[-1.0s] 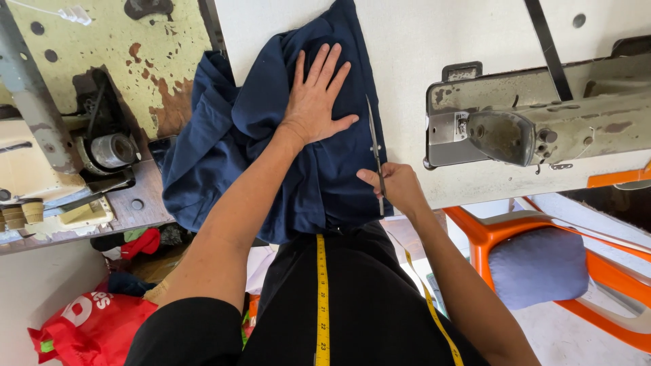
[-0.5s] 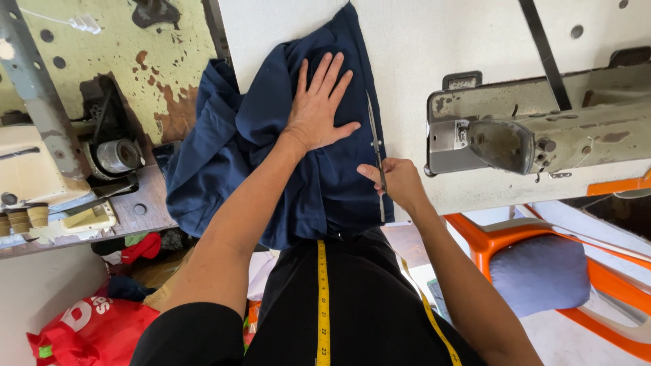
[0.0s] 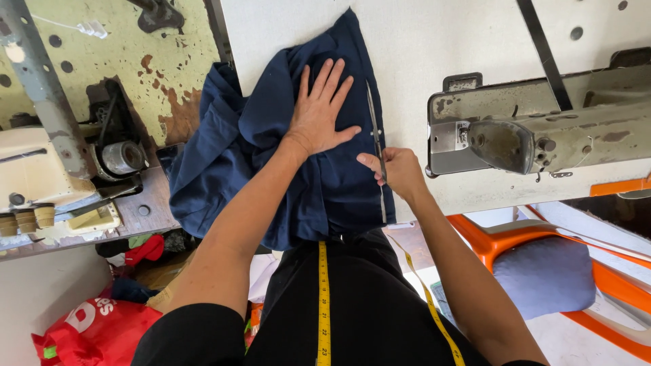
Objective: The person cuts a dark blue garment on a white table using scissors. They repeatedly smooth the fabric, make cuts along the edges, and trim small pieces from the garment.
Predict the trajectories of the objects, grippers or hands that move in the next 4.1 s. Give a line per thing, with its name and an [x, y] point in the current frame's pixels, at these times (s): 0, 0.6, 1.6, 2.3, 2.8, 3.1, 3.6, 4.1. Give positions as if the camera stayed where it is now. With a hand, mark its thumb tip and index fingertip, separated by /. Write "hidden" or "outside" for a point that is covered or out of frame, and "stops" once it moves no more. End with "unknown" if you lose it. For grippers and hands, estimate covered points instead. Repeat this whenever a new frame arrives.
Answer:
dark blue garment: [283, 155] [285, 171] [278, 171] [277, 170] [276, 169] [276, 168] [276, 175] [300, 137]
metal scissors: [376, 138] [380, 189] [371, 154] [370, 139] [367, 130] [366, 126] [383, 204] [483, 266]
left hand: [361, 128]/[352, 76] [363, 130]/[356, 96] [359, 132]/[353, 92] [357, 132]/[353, 91] [356, 132]/[353, 91] [357, 133]/[353, 92] [342, 152]/[338, 120] [344, 102]/[334, 70]
right hand: [360, 156]/[384, 171] [363, 208]/[380, 225] [354, 173]/[381, 187] [352, 160]/[370, 175] [354, 156]/[365, 167] [357, 149]/[365, 162] [371, 228]/[383, 240] [463, 278]/[470, 299]

